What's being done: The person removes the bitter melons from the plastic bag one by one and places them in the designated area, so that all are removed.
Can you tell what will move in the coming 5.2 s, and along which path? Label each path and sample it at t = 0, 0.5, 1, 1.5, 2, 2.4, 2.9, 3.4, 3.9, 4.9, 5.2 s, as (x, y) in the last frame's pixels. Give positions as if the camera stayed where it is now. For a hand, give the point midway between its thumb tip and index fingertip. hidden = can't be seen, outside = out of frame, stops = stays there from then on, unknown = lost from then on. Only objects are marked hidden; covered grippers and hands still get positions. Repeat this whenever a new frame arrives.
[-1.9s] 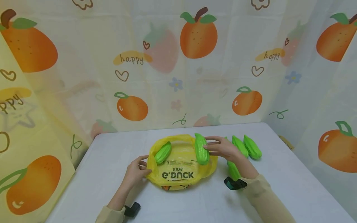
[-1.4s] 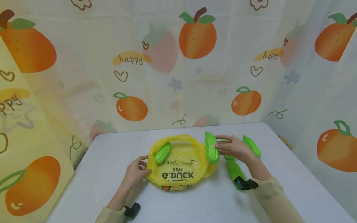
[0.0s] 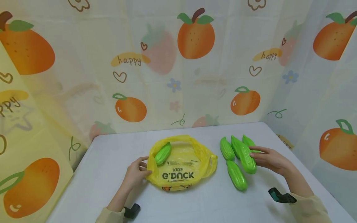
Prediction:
green bitter melon: (247, 159) (252, 168) (253, 175) (252, 175) (250, 174) (249, 175) (247, 173) stops
right hand: (246, 151) (250, 160) (251, 167) (249, 167) (249, 168) (250, 168) (255, 158) (248, 148) (235, 143) (210, 137) (201, 137)

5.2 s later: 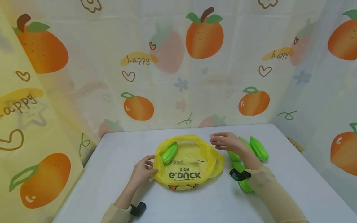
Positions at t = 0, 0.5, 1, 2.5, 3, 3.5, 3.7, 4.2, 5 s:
right hand: (208, 137) (193, 139) (181, 143) (167, 150) (168, 149) (169, 150) (169, 150) (169, 151) (168, 153)

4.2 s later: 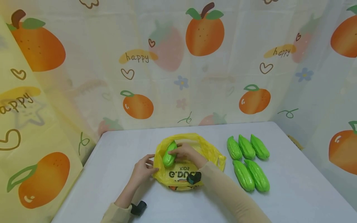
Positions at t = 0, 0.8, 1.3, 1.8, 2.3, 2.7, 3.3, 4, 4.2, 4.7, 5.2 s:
green bitter melon: (170, 154) (173, 155) (175, 156) (181, 154) (189, 151) (195, 149) (206, 146) (220, 145) (225, 145) (236, 146) (246, 149)
right hand: (169, 150) (169, 152) (171, 151) (178, 148) (186, 145) (193, 143) (204, 141) (218, 139) (223, 139) (234, 140) (245, 143)

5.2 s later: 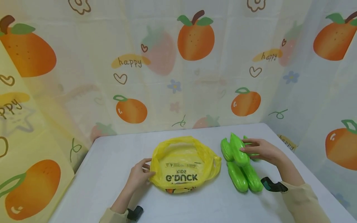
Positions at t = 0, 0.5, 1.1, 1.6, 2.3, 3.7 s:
green bitter melon: (239, 150) (253, 154) (268, 165) (268, 174) (266, 175) hidden
right hand: (237, 144) (252, 149) (266, 159) (265, 167) (262, 169) unknown

